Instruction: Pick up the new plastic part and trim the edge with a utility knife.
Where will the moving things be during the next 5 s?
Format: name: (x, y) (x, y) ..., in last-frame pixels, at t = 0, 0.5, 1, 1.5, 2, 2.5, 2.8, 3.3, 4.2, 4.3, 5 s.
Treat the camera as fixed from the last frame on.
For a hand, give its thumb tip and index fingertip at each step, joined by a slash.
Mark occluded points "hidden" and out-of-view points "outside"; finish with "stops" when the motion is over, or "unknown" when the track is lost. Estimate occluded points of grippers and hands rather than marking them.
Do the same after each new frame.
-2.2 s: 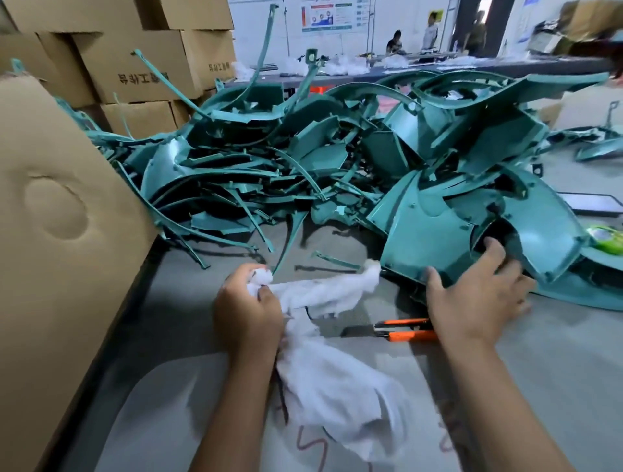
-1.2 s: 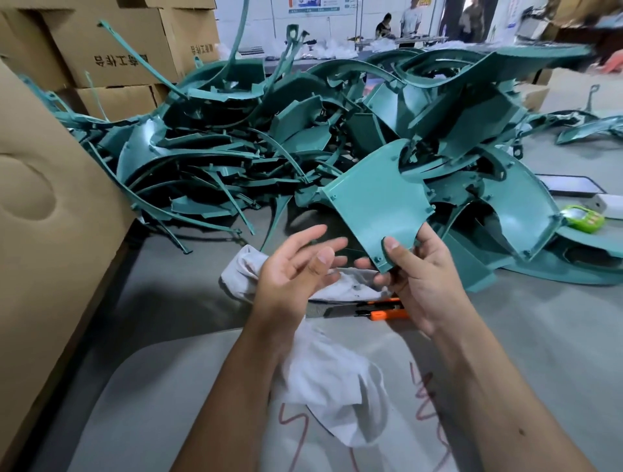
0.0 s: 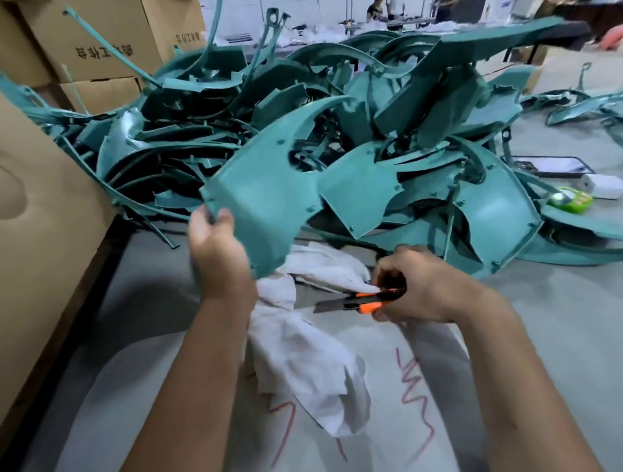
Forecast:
teal curved plastic part: (263, 190) (203, 224) (231, 222) (237, 223) (237, 227) (237, 221) (260, 213) (277, 210) (259, 222) (276, 230) (274, 258)
orange utility knife: (368, 302) (360, 231) (288, 252) (303, 241) (308, 243) (344, 232) (309, 249) (322, 237) (346, 232) (324, 243) (307, 252)
left hand: (222, 214)/(228, 200) (199, 252)/(181, 251) (225, 244)/(225, 230) (225, 248)/(225, 241) (229, 252)/(231, 246) (222, 250)/(223, 242) (238, 250)/(249, 248) (251, 256)/(262, 258) (235, 266)/(242, 261) (246, 274)/(259, 258) (270, 291)/(270, 286)
right hand: (369, 317)/(380, 293) (370, 222)/(366, 227) (285, 258)/(297, 253) (300, 242)/(314, 251) (308, 241)/(319, 253) (341, 231)/(347, 250) (312, 241)/(317, 265) (323, 235)/(333, 260) (345, 228)/(355, 251) (324, 241)/(336, 258) (308, 249)/(323, 267)

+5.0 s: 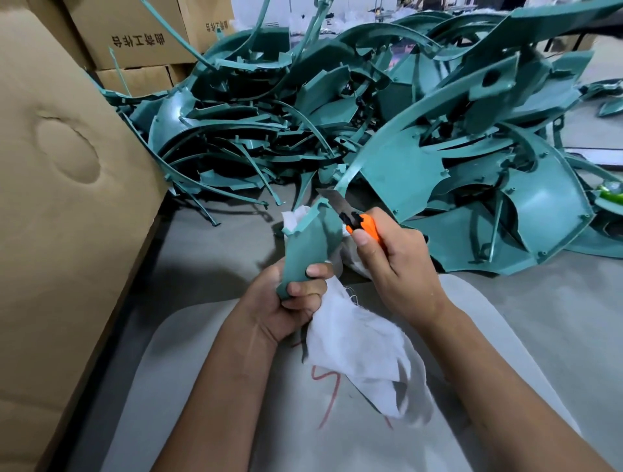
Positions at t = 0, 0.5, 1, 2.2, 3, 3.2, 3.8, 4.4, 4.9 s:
teal curved plastic part: (316, 236) (318, 235) (320, 234) (314, 242) (300, 206) (341, 203) (310, 184) (323, 206) (291, 227)
orange utility knife: (362, 226) (367, 219) (384, 212) (485, 184) (395, 206) (361, 224) (383, 211) (409, 202) (420, 200)
left hand: (315, 266)/(316, 261) (318, 275)/(319, 264) (320, 276)/(319, 264) (304, 274)/(311, 263) (284, 219)/(274, 211) (295, 233)/(296, 225) (273, 230)/(272, 227) (294, 222)/(287, 230) (248, 244)/(251, 228)
right hand: (358, 225)/(372, 243) (364, 220)/(378, 234) (381, 211)/(386, 211) (482, 179)/(478, 188) (394, 206)/(390, 220) (364, 220)/(364, 233) (382, 210)/(386, 230) (406, 201)/(412, 223) (414, 196)/(414, 215)

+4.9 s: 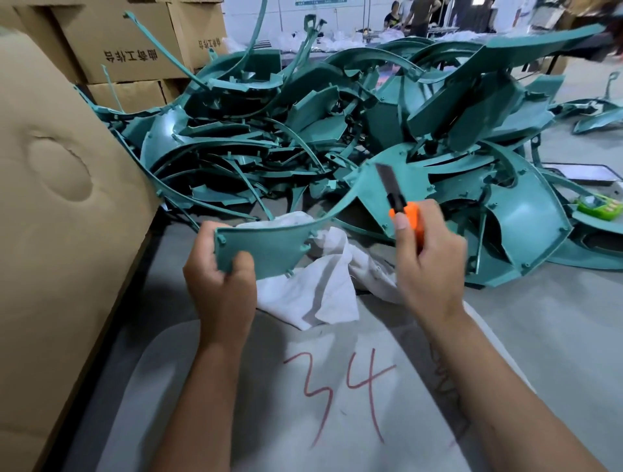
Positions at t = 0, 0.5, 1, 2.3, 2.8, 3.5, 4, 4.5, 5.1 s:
teal curved plastic part: (282, 243) (278, 242) (258, 256) (244, 237) (260, 221) (275, 233) (262, 235) (270, 228) (235, 248)
orange utility knife: (407, 216) (331, 247) (404, 216) (378, 227) (350, 248) (370, 247) (364, 245) (376, 239) (378, 233)
left hand: (239, 260)/(242, 244) (239, 256)/(242, 244) (208, 264)/(206, 255) (218, 239)/(225, 223) (232, 227)/(253, 220) (292, 255)/(266, 235) (274, 249)/(259, 233) (279, 244)/(262, 228) (250, 252)/(241, 234)
right hand: (401, 212)/(402, 231) (327, 247)/(339, 261) (402, 214)/(410, 236) (374, 224)/(381, 247) (326, 255)/(338, 246) (367, 227)/(362, 245) (361, 237)/(368, 260) (374, 235)/(383, 258) (373, 227)/(380, 250)

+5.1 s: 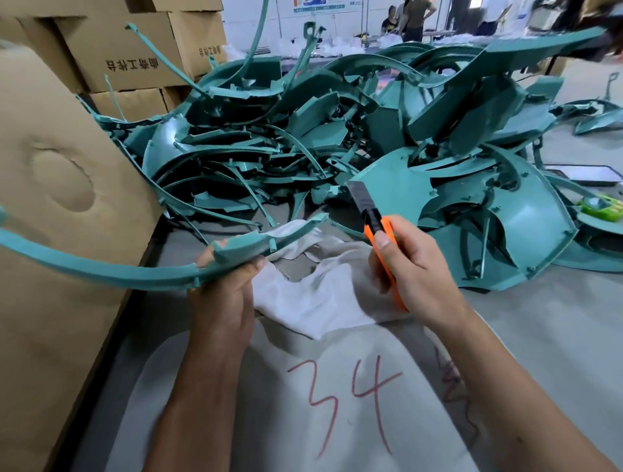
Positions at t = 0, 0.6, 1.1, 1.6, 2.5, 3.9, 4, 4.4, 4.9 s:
teal curved plastic part: (238, 255) (247, 258) (247, 261) (248, 261) (283, 224) stops
orange utility knife: (382, 238) (374, 245) (381, 242) (366, 252) (366, 250) (390, 232) (387, 233) (374, 239) (386, 233)
left hand: (254, 258)/(244, 241) (262, 260)/(241, 252) (265, 264)/(239, 268) (255, 263)/(243, 251) (269, 230)/(273, 226) (261, 233)/(259, 227) stops
right hand: (377, 233)/(384, 255) (364, 240)/(387, 268) (371, 238)/(393, 267) (356, 248)/(376, 274) (361, 247)/(368, 267) (387, 226)/(398, 256) (383, 228)/(395, 256) (366, 238)/(382, 259) (380, 230)/(392, 257)

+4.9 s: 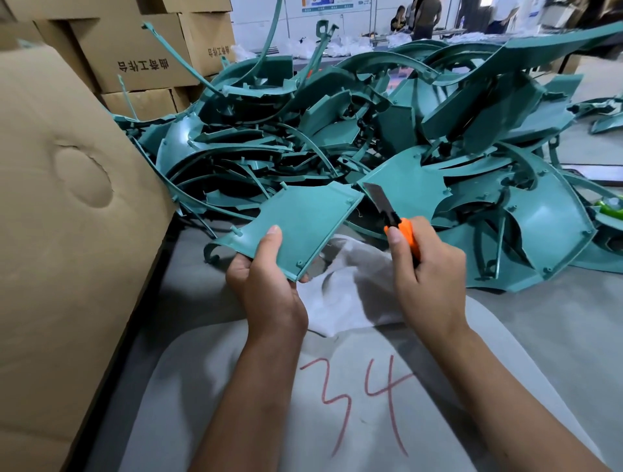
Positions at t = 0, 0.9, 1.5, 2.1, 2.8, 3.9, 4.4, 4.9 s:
teal curved plastic part: (297, 222) (298, 223) (291, 219) (292, 221) (306, 215) (327, 211) (328, 215) (312, 208)
orange utility knife: (401, 232) (383, 245) (353, 270) (368, 254) (401, 249) (440, 231) (396, 235) (362, 259)
left hand: (277, 231)/(275, 228) (278, 232)/(275, 228) (271, 229)/(272, 233) (275, 230)/(279, 230) (294, 228)/(292, 218) (325, 246)/(334, 273) (321, 240)/(337, 274) (306, 236)/(326, 259)
right hand: (395, 228)/(407, 256) (375, 240)/(392, 263) (345, 266)/(357, 279) (358, 253)/(376, 273) (368, 236)/(367, 256) (443, 207)/(423, 235) (389, 233)/(403, 256) (352, 262)/(367, 277)

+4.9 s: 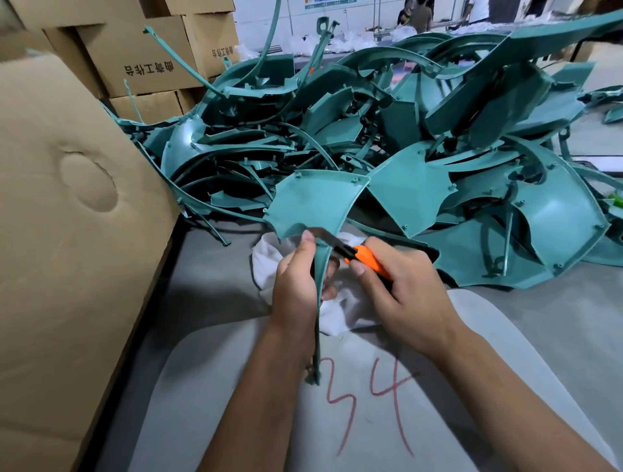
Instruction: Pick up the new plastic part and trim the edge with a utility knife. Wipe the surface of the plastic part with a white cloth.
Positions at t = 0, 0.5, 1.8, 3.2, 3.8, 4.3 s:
teal curved plastic part: (313, 207) (328, 211) (268, 204) (234, 217) (243, 218) (322, 200)
orange utility knife: (364, 258) (390, 238) (343, 310) (379, 364) stops
white cloth: (341, 297) (341, 297) (341, 297) (379, 258) (341, 296) (386, 286)
left hand: (309, 236)/(328, 258) (316, 238)/(331, 261) (265, 215)/(295, 228) (258, 243)/(274, 233) (264, 250)/(279, 234) (328, 256)/(311, 230)
right hand: (354, 261)/(370, 276) (381, 236)/(396, 261) (319, 311)/(357, 323) (402, 243)/(393, 218) (322, 309)/(326, 288) (383, 251)/(369, 259)

